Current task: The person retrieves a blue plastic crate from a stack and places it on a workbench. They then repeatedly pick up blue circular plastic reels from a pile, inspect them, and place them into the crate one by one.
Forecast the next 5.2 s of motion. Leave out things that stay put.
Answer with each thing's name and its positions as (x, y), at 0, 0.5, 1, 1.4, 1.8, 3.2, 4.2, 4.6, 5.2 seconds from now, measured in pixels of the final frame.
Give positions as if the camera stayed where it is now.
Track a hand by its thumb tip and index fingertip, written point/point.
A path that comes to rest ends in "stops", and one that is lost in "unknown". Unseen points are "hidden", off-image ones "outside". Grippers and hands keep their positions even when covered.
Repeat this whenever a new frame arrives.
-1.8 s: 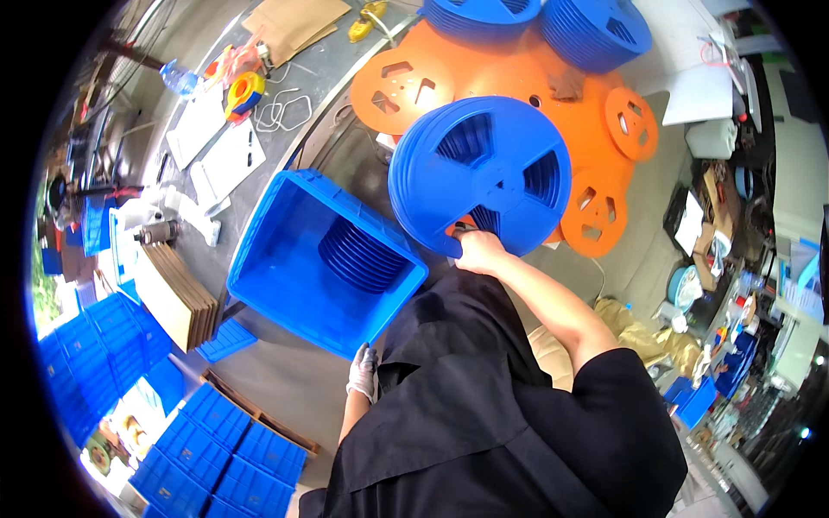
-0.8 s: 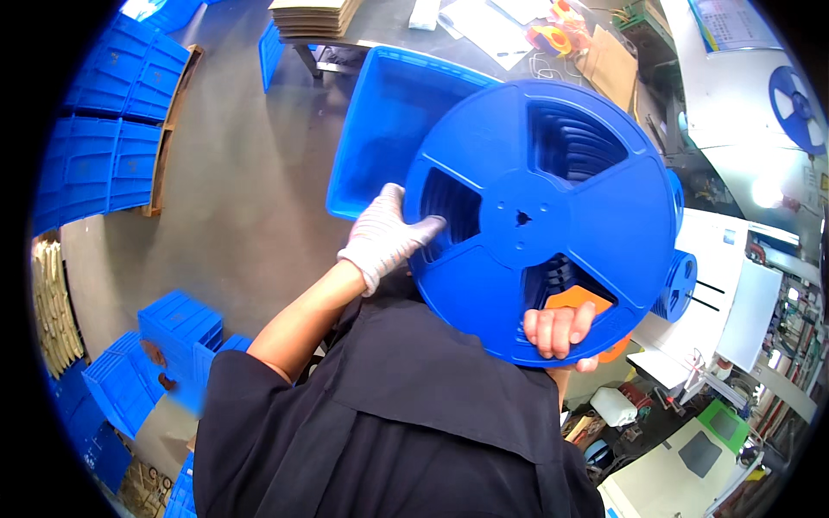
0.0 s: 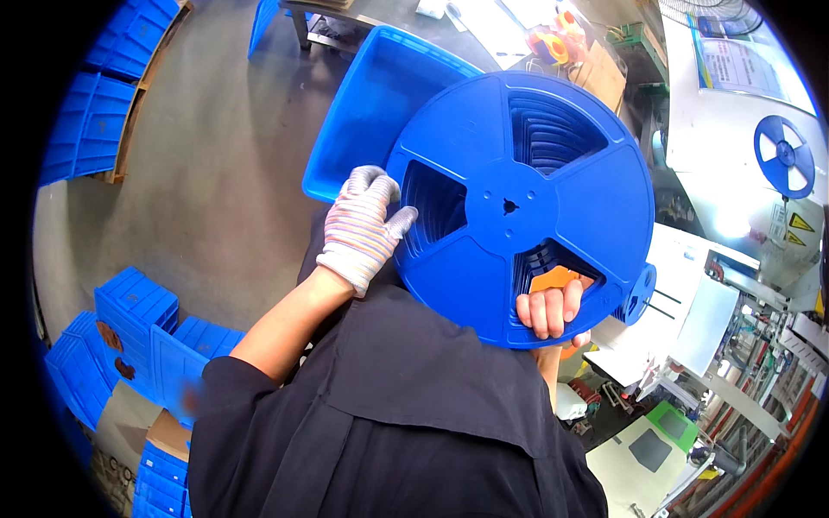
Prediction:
stack of blue plastic reels: (516, 207) (508, 205) (502, 210) (500, 209) (497, 208) (505, 216) (511, 217) (505, 227) (496, 230)
left hand: (411, 211)/(392, 193) (406, 218)/(389, 216) (408, 232)/(391, 230) (340, 233)/(342, 216) (383, 237)/(393, 224) (399, 225)/(399, 212) (409, 213)/(414, 172) (390, 207)/(408, 180) (467, 218)/(476, 178)
right hand: (581, 346)/(572, 317) (573, 343)/(565, 312) (573, 341)/(564, 309) (575, 342)/(566, 310) (575, 342)/(566, 309) (569, 353)/(561, 319) (582, 334)/(569, 309) (580, 333)/(568, 311) (573, 325)/(558, 305)

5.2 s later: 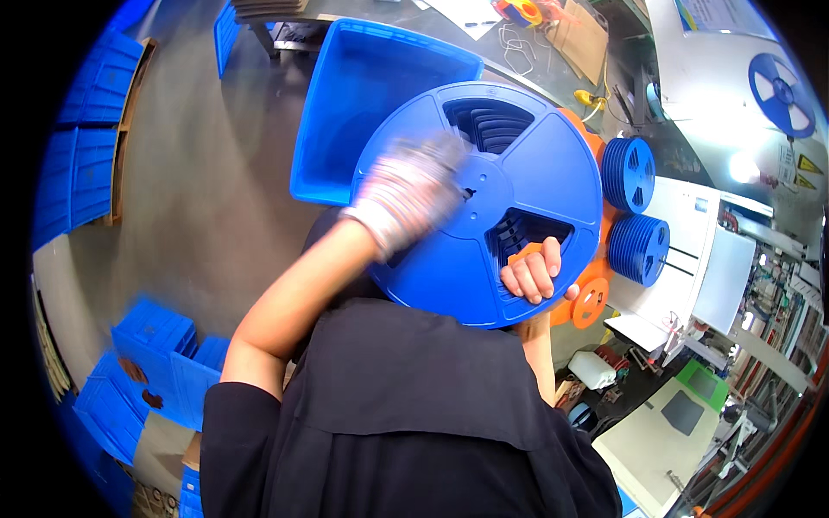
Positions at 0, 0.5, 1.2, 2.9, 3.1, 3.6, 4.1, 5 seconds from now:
stack of blue plastic reels: (477, 201) (519, 176) (483, 178) (462, 179) (463, 212) (456, 235) (463, 230) (512, 286)
blue plastic reel: hidden (446, 167) (290, 139) (352, 133) (360, 149) (377, 146) (385, 132) (411, 168)
left hand: (445, 193)/(449, 150) (447, 206)/(412, 153) (255, 167)/(338, 150) (353, 146)/(341, 142) (361, 149)/(357, 156) (368, 139)/(365, 151) (387, 145)/(382, 142) (466, 285)/(463, 254)
right hand: (576, 293)/(557, 272) (495, 262)/(470, 226) (545, 259)/(531, 234) (515, 243)/(499, 234) (502, 264)/(490, 256) (493, 283)/(481, 272) (512, 287)/(499, 281) (539, 345)/(526, 331)

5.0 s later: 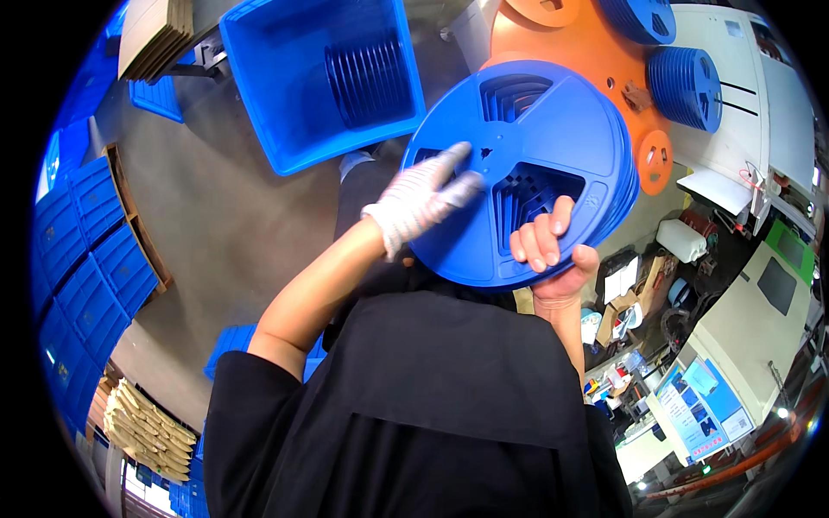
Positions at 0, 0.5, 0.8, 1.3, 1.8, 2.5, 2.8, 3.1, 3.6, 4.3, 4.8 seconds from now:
stack of blue plastic reels: (518, 171) (504, 180) (492, 175) (505, 147) (544, 130) (524, 84) (471, 90) (506, 118) (475, 106) (471, 97) (477, 113)
blue plastic reel: hidden (317, 106) (293, 90) (235, 60) (226, 53) (332, 58) (375, 81) (271, 67) (328, 63) (232, 71) (242, 74)
left hand: (470, 188)/(458, 150) (283, 129)/(356, 114) (267, 90)/(333, 75) (192, 87)/(279, 52) (180, 88)/(267, 46) (338, 99)/(355, 66) (385, 111)/(408, 84) (227, 99)/(310, 77) (351, 102)/(374, 70) (184, 105)/(268, 75) (199, 84)/(278, 67)
right hand: (583, 250)/(562, 231) (563, 215)/(537, 189) (569, 217)/(552, 193) (627, 295)/(594, 265) (662, 314)/(635, 295) (641, 294)/(563, 228) (414, 180)/(426, 139) (534, 186)/(508, 163) (473, 178)/(482, 141) (469, 193)/(491, 150) (531, 196)/(531, 164)

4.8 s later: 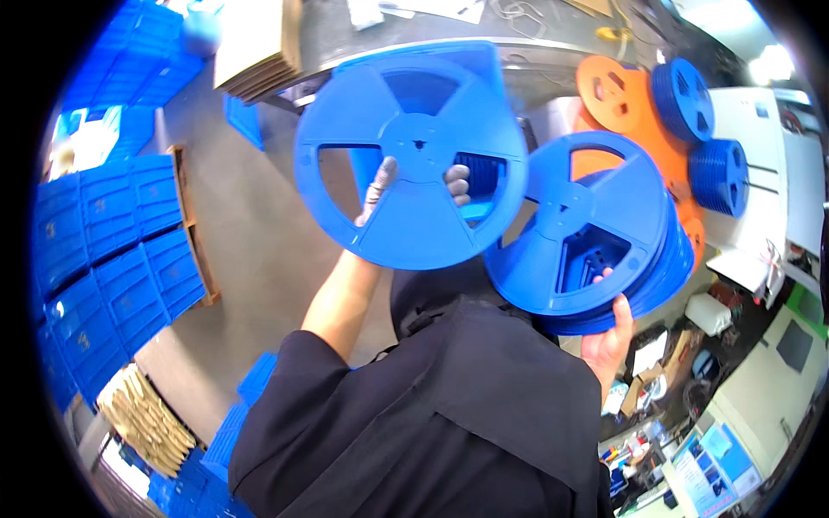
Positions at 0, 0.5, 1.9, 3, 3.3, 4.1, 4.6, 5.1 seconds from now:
stack of blue plastic reels: (589, 233) (637, 255) (548, 250) (559, 230) (586, 248) (609, 278) (632, 268) (649, 267)
blue plastic reel: (414, 155) (563, 219) (415, 181) (434, 155) (434, 155) hidden hidden hidden
blue plastic reels: hidden hidden hidden hidden hidden (506, 173) (479, 154) (475, 142)
left hand: (386, 156)/(451, 163) (553, 253)/(535, 187) (419, 176)/(419, 183) (585, 272)/(598, 234) (472, 197)/(459, 186) (477, 177)/(532, 194) (444, 179)/(509, 182) (471, 157)/(506, 163)
right hand: (619, 296)/(617, 271) (606, 304)/(620, 274) (595, 280)/(580, 276) (646, 290)/(616, 284) (662, 317)/(635, 303) (645, 314)/(623, 295) (687, 361)/(664, 344) (697, 373)/(682, 359)

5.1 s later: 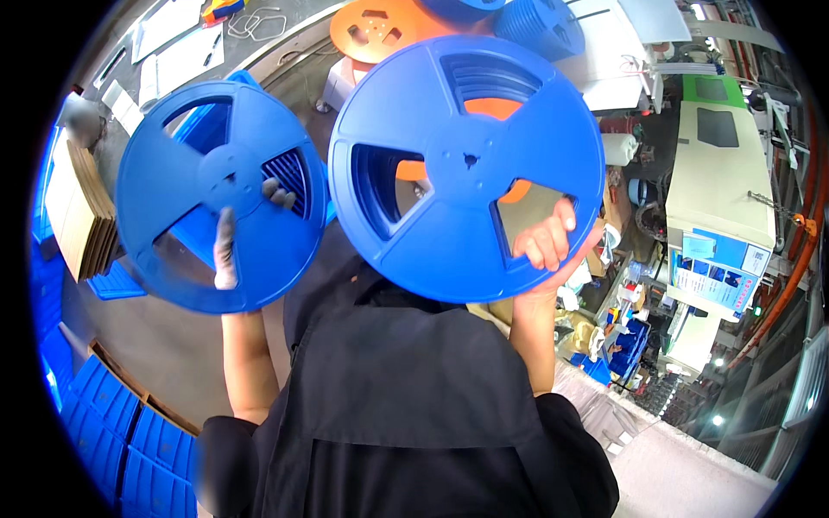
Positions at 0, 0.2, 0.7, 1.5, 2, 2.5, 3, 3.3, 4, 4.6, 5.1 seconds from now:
stack of blue plastic reels: (468, 166) (469, 165) (430, 197) (477, 234) (470, 188) (484, 158) (358, 156) (462, 157) (400, 176) (378, 188) (370, 187)
blue plastic reels: (225, 192) (286, 175) (353, 203) (263, 194) (222, 216) (227, 210) (279, 201) (265, 210) (227, 230) (223, 264) (224, 253)
left hand: (227, 209)/(268, 182) (314, 204)/(318, 187) (399, 218)/(416, 216) (243, 228)/(306, 186) (205, 254)/(261, 220) (228, 227)/(275, 203) (364, 233)/(382, 207) (273, 252)/(315, 206) (219, 266)/(257, 227) (215, 285)/(245, 258) (215, 280)/(247, 251)
right hand: (603, 230)/(573, 228) (588, 222)/(530, 210) (411, 257)/(402, 232) (539, 221)/(520, 207) (573, 246)/(556, 210) (591, 237)/(577, 196) (373, 312)/(369, 245) (521, 206)/(499, 168) (446, 173)/(425, 170) (412, 174)/(405, 178) (400, 178)/(396, 181)

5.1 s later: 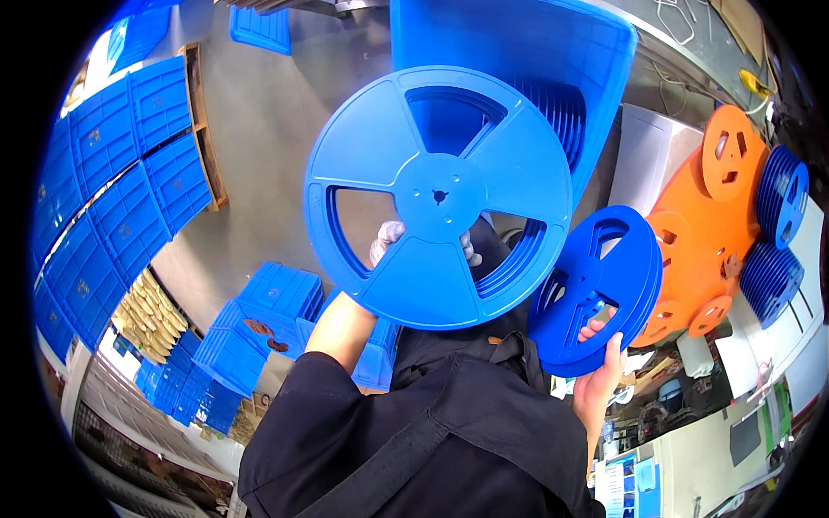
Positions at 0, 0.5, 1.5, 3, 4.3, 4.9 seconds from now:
stack of blue plastic reels: (598, 290) (590, 282) (575, 263) (647, 400) (647, 484) (641, 399)
blue plastic reels: (438, 197) (412, 157) (480, 120) hidden hidden hidden
blue plastic reel: hidden hidden hidden (623, 366) (630, 286) hidden
left hand: (402, 218)/(462, 221) (420, 169)/(436, 165) (461, 106)/(459, 109) (578, 381)/(639, 365) (627, 355)/(646, 320) (592, 446)/(649, 402)
right hand: (623, 331)/(614, 311) (612, 325)/(605, 307) (642, 345)/(632, 327) (645, 438)/(651, 413) (558, 505)/(624, 482) (548, 436)/(599, 421)

